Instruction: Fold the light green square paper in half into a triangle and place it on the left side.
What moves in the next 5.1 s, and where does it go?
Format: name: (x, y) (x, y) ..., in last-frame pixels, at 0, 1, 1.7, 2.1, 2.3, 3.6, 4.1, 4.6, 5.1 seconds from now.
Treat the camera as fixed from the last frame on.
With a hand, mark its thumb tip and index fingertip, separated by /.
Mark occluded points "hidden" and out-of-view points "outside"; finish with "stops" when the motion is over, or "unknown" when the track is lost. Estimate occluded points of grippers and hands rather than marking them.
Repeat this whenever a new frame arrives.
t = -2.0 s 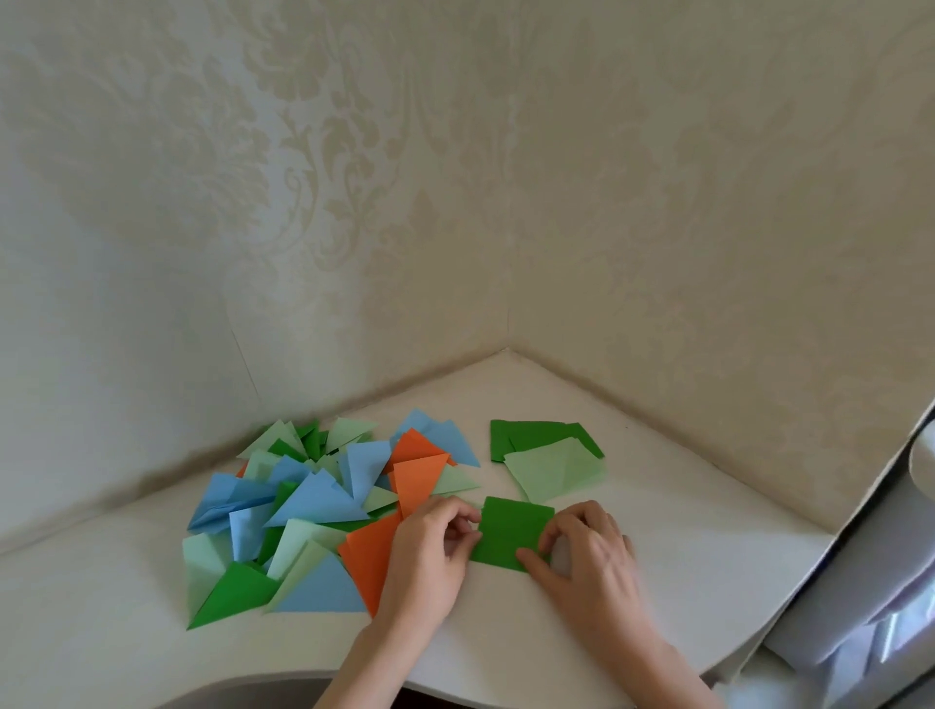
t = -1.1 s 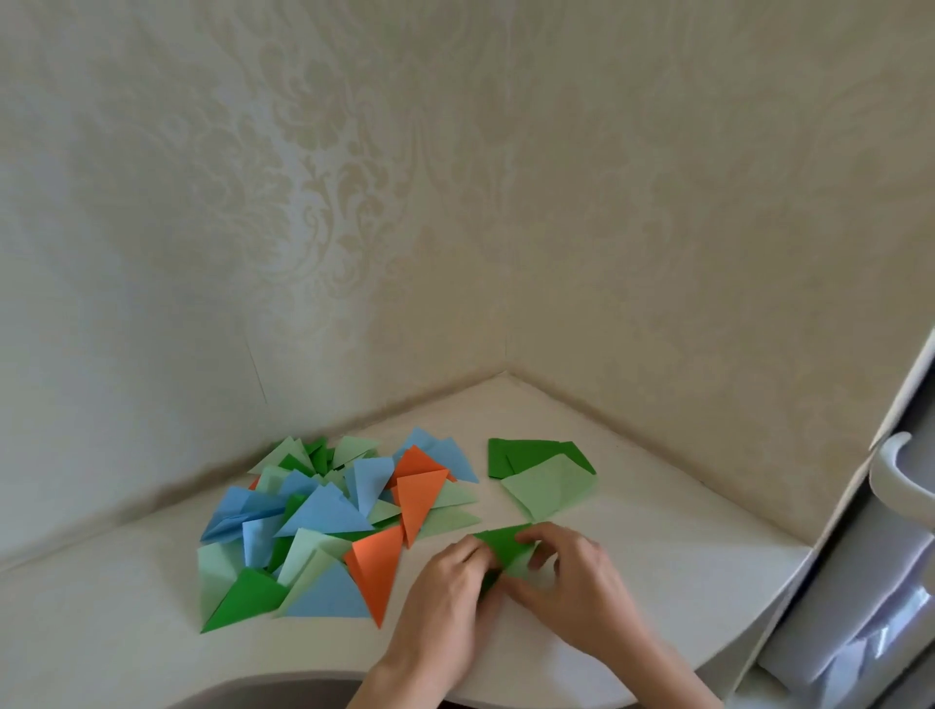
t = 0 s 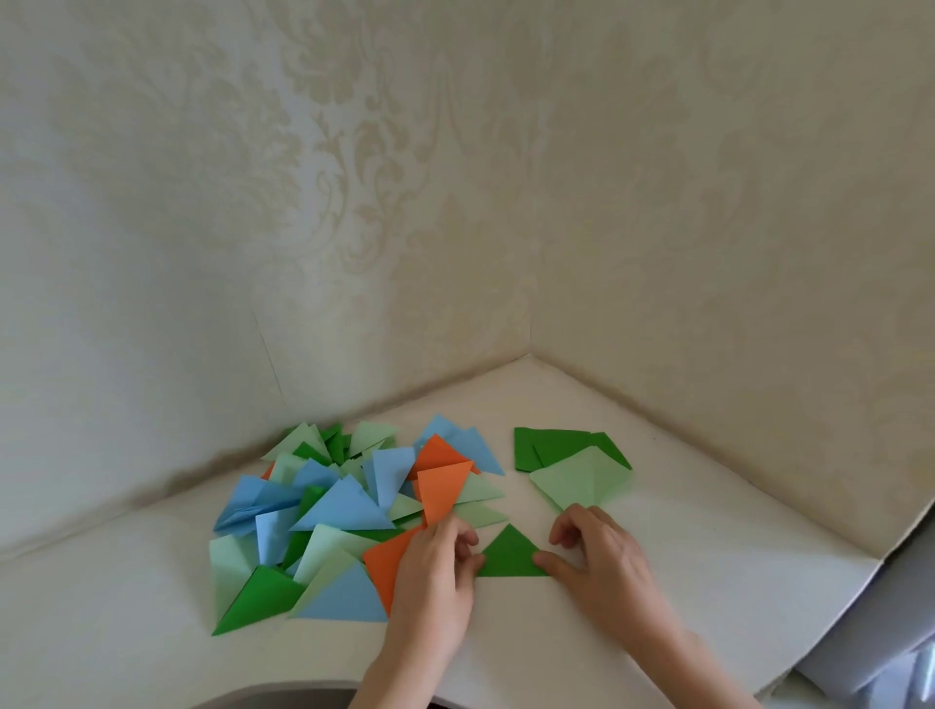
dark green paper: (510, 556) (528, 562) (476, 505) stops
light green paper: (580, 479) (580, 479) (575, 478) (572, 485) (562, 515) (555, 532) (548, 541) (542, 541) (539, 533)
left hand: (476, 557)/(476, 549) (497, 541)/(501, 519) (444, 512)/(459, 480) (516, 533)/(531, 512) (546, 554)/(558, 524) (543, 557)/(542, 551) (514, 581)/(545, 541) (512, 578)/(534, 568) (535, 546)/(525, 520)
right hand: (532, 557)/(553, 543) (544, 563)/(565, 556) (571, 508)/(572, 501) (568, 528)/(581, 523) (563, 554)/(573, 546) (550, 560)/(558, 550) (547, 557)/(552, 550) (547, 571)/(557, 564) (544, 550)/(554, 559)

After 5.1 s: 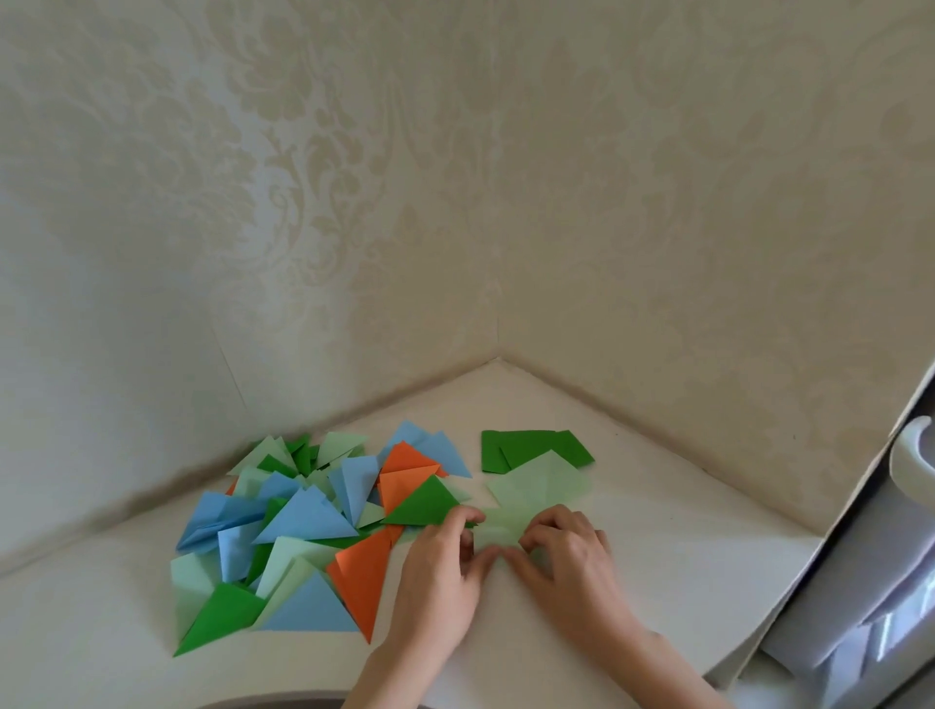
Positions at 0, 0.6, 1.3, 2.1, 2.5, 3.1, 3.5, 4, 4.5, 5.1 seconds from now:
light green paper: (504, 532) (508, 536) (503, 555) (490, 545) (490, 556) (496, 554) (438, 510) (429, 519) (408, 509) (408, 509)
light green paper: (539, 479) (539, 479) (539, 479) (539, 479) (539, 479) (539, 479) (539, 479) (530, 503) stops
left hand: (499, 545)/(489, 519) (486, 547)/(482, 527) (514, 597)/(506, 576) (490, 561)/(465, 567) (463, 561)/(461, 553) (491, 542)/(487, 512) (425, 503)/(423, 485) (409, 505)/(426, 495) (523, 532)/(524, 528) (517, 525)/(516, 519)
right hand: (506, 547)/(519, 557) (519, 557)/(527, 520) (508, 549)/(508, 564) (490, 552)/(516, 549) (521, 559)/(529, 551) (520, 557)/(527, 554) (611, 519)/(578, 480) (542, 531)/(525, 498) (528, 542)/(523, 522) (519, 513)/(536, 524)

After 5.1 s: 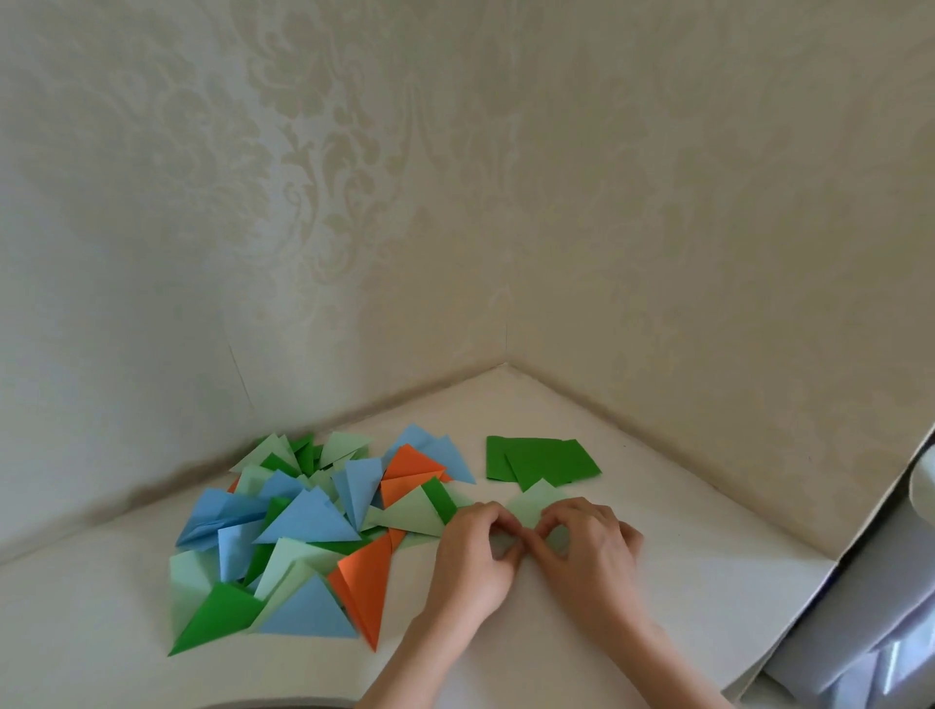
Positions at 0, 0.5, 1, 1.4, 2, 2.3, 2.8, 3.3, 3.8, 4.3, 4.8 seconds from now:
light green paper: (533, 513) (527, 514) (528, 537) (535, 537) (541, 535) (544, 538) (546, 541) (533, 552) (521, 547) (519, 553) (525, 554)
left hand: (522, 535)/(520, 528) (504, 542)/(516, 526) (500, 565)/(517, 553) (523, 549)/(523, 543) (531, 546)/(518, 520) (511, 548)/(510, 534) (540, 544)/(524, 554) (516, 597)/(515, 584) (507, 567)/(489, 576) (503, 577)/(485, 566) (504, 560)/(507, 547)
right hand: (524, 523)/(541, 535) (525, 527)/(530, 530) (532, 553)/(543, 565) (529, 582)/(543, 570) (533, 565)/(548, 538) (546, 569)/(550, 517) (589, 549)/(554, 521) (539, 562)/(538, 548) (525, 542)/(547, 557) (533, 558)/(558, 548) (555, 564)/(557, 556)

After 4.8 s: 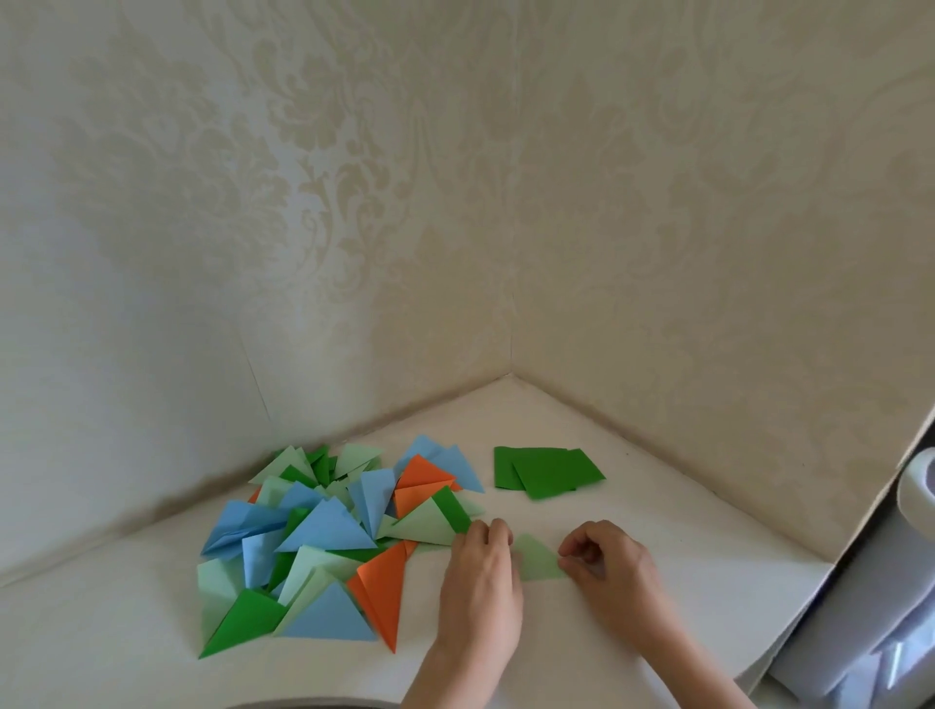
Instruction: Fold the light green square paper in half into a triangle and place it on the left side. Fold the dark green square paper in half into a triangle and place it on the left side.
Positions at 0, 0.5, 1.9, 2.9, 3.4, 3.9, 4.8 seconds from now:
light green paper: (533, 560) (521, 554) (416, 527) stops
dark green paper: (548, 472) (548, 472) (569, 531) (562, 536) (556, 536) (555, 548) (558, 547)
left hand: (513, 566)/(516, 553) (502, 536)/(504, 519) (533, 571)/(546, 530) (542, 553)/(549, 538) (526, 580)/(547, 534) (526, 575)/(540, 572) (551, 548)/(538, 528)
right hand: (562, 570)/(564, 562) (560, 546)/(563, 539) (555, 560)/(552, 569) (554, 543)/(558, 535) (546, 545)/(553, 549) (554, 568)/(558, 572) (555, 569)/(573, 551)

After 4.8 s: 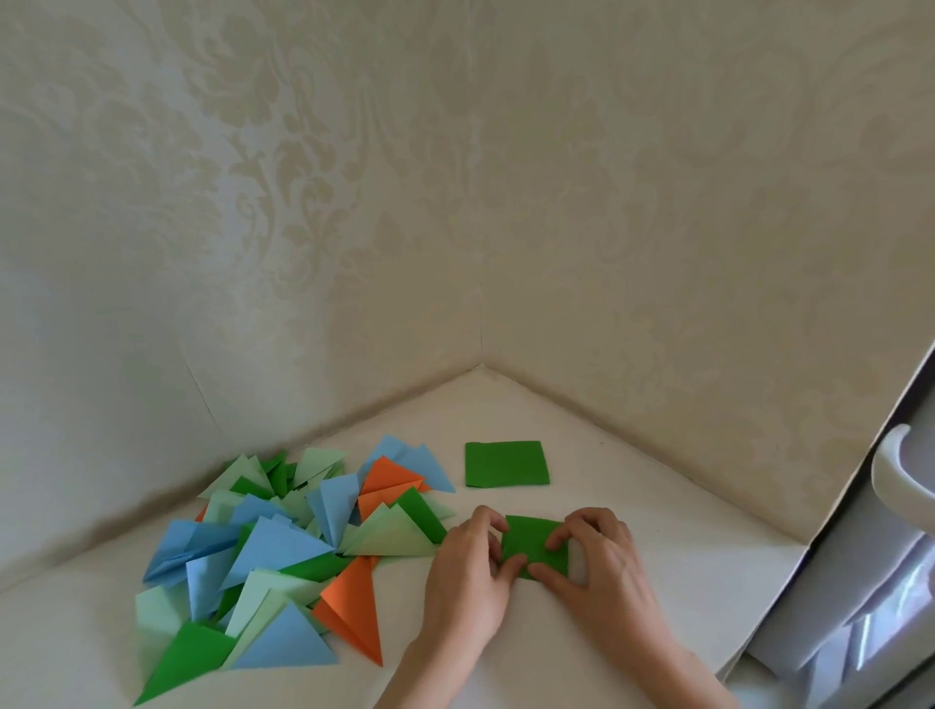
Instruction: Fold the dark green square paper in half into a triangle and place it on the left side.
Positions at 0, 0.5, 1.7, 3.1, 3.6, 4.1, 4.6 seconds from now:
dark green paper: (533, 545) (533, 552) (514, 553) (511, 564) (412, 545) (417, 540) (420, 557)
dark green paper: (505, 463) (505, 463) (505, 463) (505, 463) (496, 462) (520, 474) (538, 522)
dark green paper: hidden hidden hidden hidden hidden (486, 486) (518, 479)
left hand: (525, 549)/(511, 528) (496, 539)/(513, 543) (506, 553)/(496, 554) (492, 548)/(506, 531) (400, 536)/(399, 513) (394, 562)/(411, 493) (521, 558)/(529, 533)
right hand: (529, 571)/(548, 551) (543, 546)/(538, 520) (510, 554)/(541, 566) (533, 559)/(543, 547) (467, 485)/(485, 440) (512, 491)/(506, 490) (540, 556)/(542, 559)

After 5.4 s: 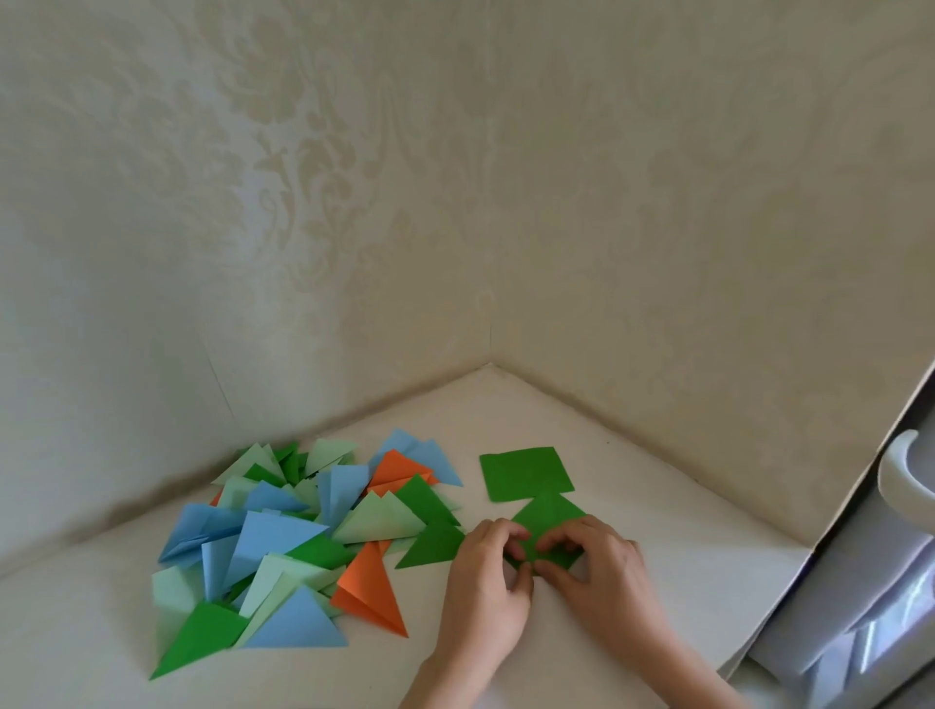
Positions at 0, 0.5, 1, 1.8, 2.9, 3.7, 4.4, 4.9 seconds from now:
dark green paper: (548, 528) (543, 532) (540, 546) (540, 543) (547, 551) (530, 564) stops
left hand: (525, 563)/(533, 537) (499, 578)/(531, 540) (505, 576)/(526, 570) (538, 548)/(528, 524) (564, 571)/(529, 573) (512, 580)/(504, 584) (498, 571)/(502, 552) (505, 578)/(516, 556)
right hand: (530, 569)/(539, 555) (532, 562)/(535, 557) (553, 577)/(553, 576) (540, 580)/(566, 585) (564, 519)/(560, 524) (552, 565)/(554, 564) (543, 562)/(566, 553) (562, 564)/(569, 562)

